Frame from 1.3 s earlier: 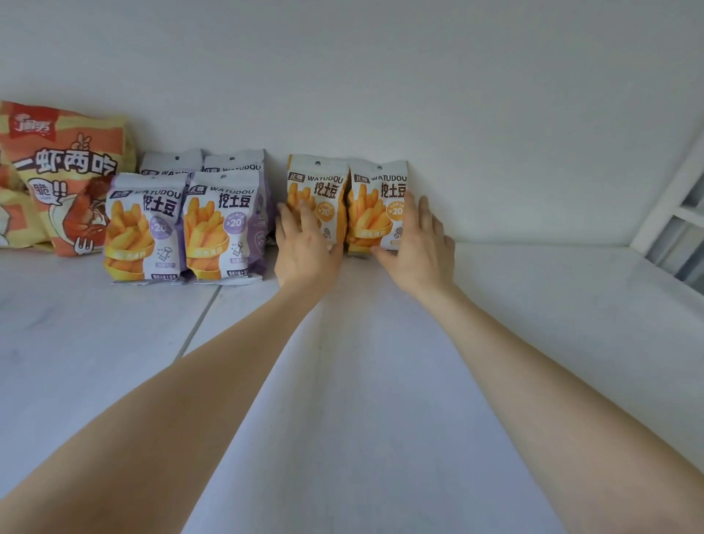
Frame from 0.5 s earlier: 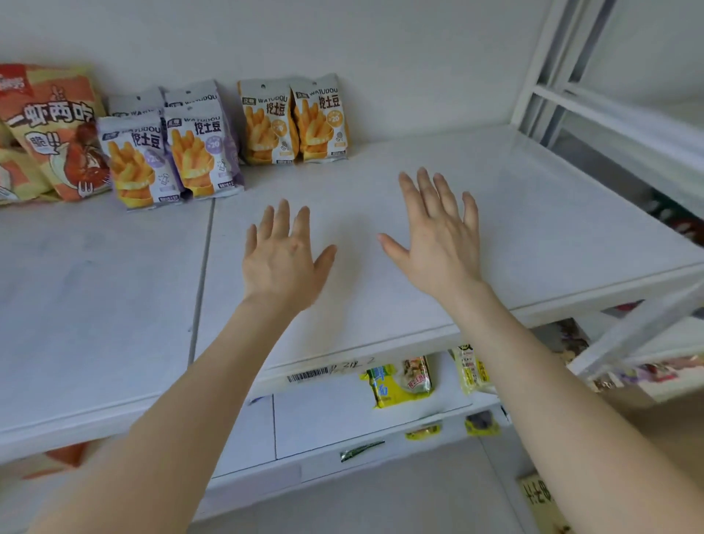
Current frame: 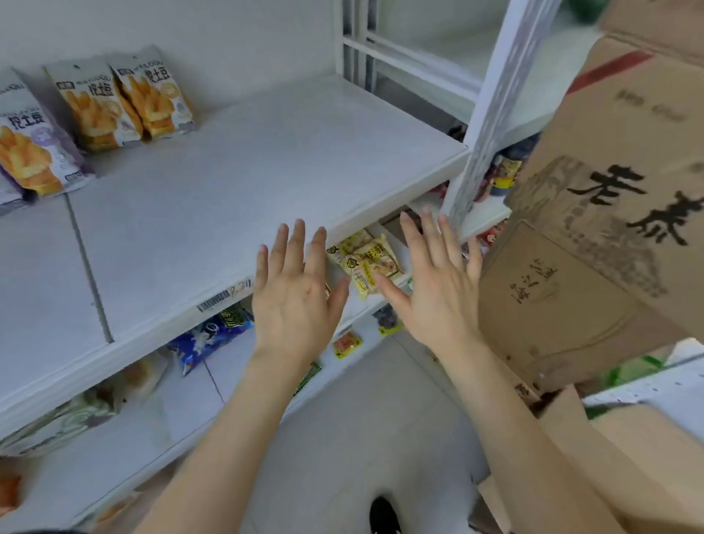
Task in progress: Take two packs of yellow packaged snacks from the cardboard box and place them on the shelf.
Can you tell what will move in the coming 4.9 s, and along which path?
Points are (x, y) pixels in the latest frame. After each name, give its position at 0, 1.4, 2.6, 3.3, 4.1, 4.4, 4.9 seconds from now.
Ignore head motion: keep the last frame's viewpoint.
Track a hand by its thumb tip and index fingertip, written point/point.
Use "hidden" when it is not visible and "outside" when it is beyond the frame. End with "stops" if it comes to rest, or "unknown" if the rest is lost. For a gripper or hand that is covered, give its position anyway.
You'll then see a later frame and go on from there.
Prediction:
yellow and white snack pack: hidden outside (526, 497) (541, 496) (624, 523) outside outside
yellow and white snack pack: hidden outside (557, 533) outside outside outside outside
left hand: (345, 273)/(315, 236) outside (528, 513)/(507, 485) (546, 513)/(526, 488) outside/(607, 516) outside/(632, 528) outside
right hand: (381, 270)/(410, 218) outside outside outside outside outside outside

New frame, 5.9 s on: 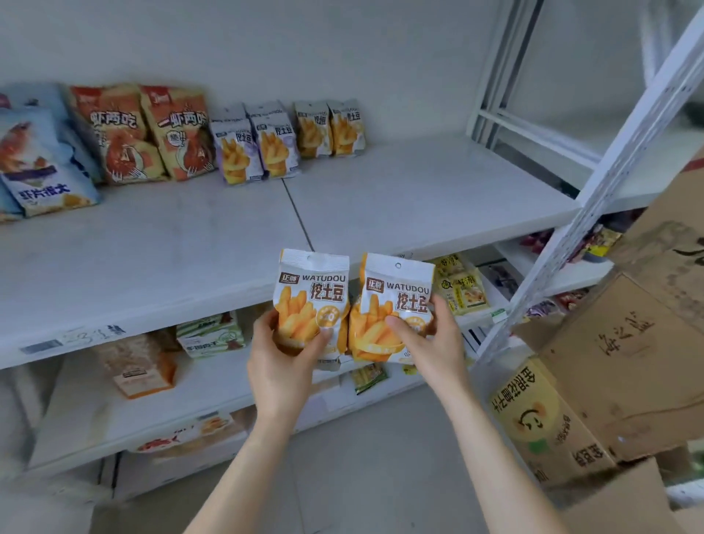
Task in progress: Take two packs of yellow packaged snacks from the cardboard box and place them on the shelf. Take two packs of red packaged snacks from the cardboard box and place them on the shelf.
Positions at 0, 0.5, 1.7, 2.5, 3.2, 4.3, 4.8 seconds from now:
yellow and white snack pack: (311, 303) (352, 192) (328, 145) stops
yellow and white snack pack: (392, 308) (410, 188) (361, 143) (360, 139) (358, 135) (365, 133) (365, 133)
left hand: (327, 328)/(281, 307) (364, 208)/(321, 199) (337, 154)/(311, 149) (335, 162)/(304, 139) (333, 163)/(299, 140) (382, 208)/(355, 190) (457, 316)/(435, 284)
right hand: (387, 318)/(407, 295) (405, 199)/(417, 182) (360, 140)/(366, 130) (354, 163)/(370, 127) (350, 163)/(370, 127) (425, 203)/(438, 176) (506, 320)/(541, 293)

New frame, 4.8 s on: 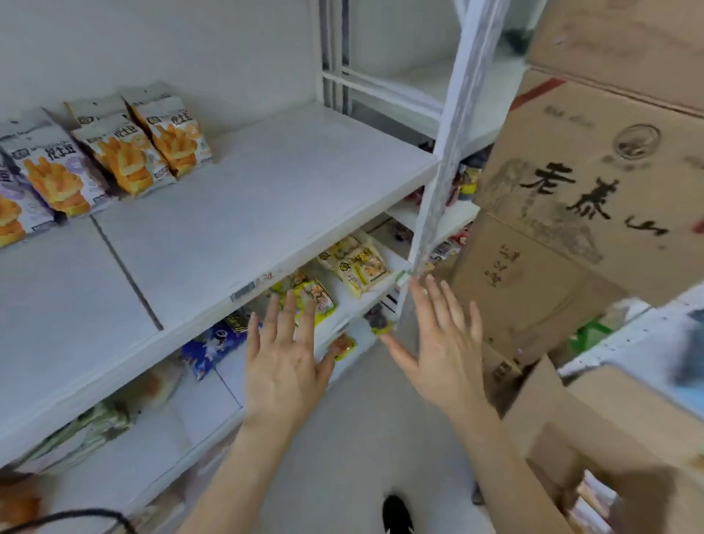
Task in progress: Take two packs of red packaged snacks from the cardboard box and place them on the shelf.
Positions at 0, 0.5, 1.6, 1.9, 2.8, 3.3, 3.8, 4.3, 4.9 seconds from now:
red and white snack pack: hidden (519, 493) (519, 493) (519, 493) (511, 494) (543, 494) (595, 493) outside outside
red and white snack pack: hidden hidden outside outside (539, 531) outside outside outside outside
left hand: (334, 345)/(305, 309) outside/(504, 477) outside/(559, 494) (555, 526)/(541, 483) (515, 505)/(497, 477) (552, 510)/(526, 479) (610, 520)/(575, 476) outside/(569, 521) outside
right hand: (385, 330)/(414, 284) outside outside outside (543, 527)/(547, 529) (586, 533)/outside outside outside outside

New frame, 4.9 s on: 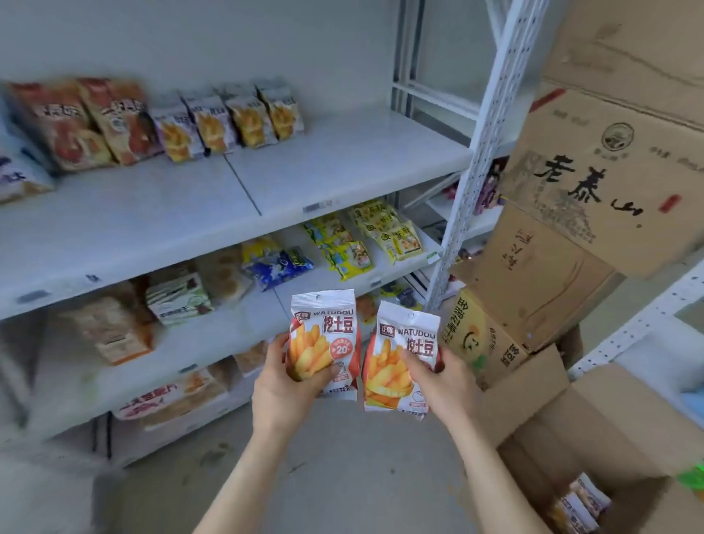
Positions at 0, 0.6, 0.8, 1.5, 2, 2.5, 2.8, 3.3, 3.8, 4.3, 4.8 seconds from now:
red and white snack pack: (324, 342) (301, 221) (328, 191) (345, 112) (332, 99) (321, 100) (314, 103) (313, 99) stops
red and white snack pack: (400, 359) (364, 223) (381, 191) (379, 113) (358, 98) (347, 95) (340, 98) (337, 98) (339, 100) (336, 96) (341, 99)
left hand: (337, 366)/(299, 336) (313, 238)/(274, 219) (340, 207)/(300, 191) (354, 124)/(322, 113) (340, 108)/(312, 101) (328, 106)/(303, 103) (321, 108)/(300, 107) (320, 108)/(296, 100) (325, 118)/(297, 107) (321, 118)/(297, 106) (328, 121)/(299, 110)
right hand: (404, 353)/(412, 363) (365, 215)/(371, 227) (382, 183)/(389, 195) (379, 105)/(384, 116) (356, 100)/(362, 99) (345, 95)/(353, 90) (341, 97)/(344, 97) (339, 96)/(344, 94) (339, 105)/(346, 98) (335, 115)/(347, 89) (339, 118)/(352, 92)

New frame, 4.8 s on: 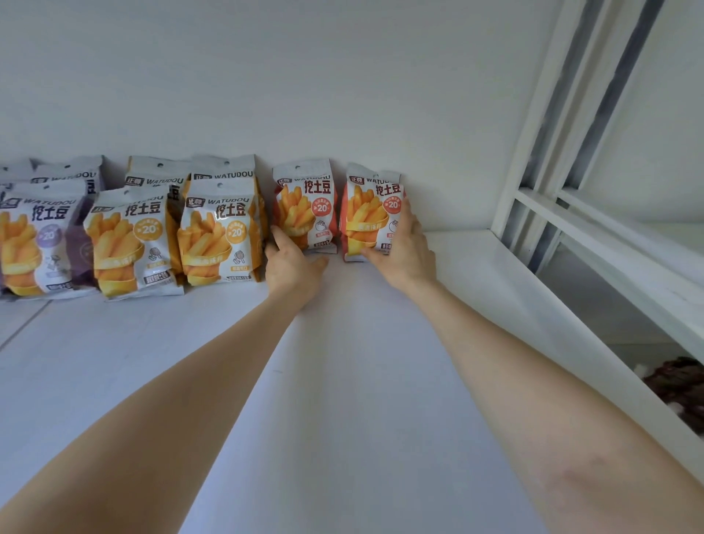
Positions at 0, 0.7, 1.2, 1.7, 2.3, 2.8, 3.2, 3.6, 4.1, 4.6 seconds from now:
left hand: (326, 254)/(269, 223) (303, 435)/(278, 355) unknown
right hand: (360, 249)/(406, 198) (402, 418)/(449, 327) unknown

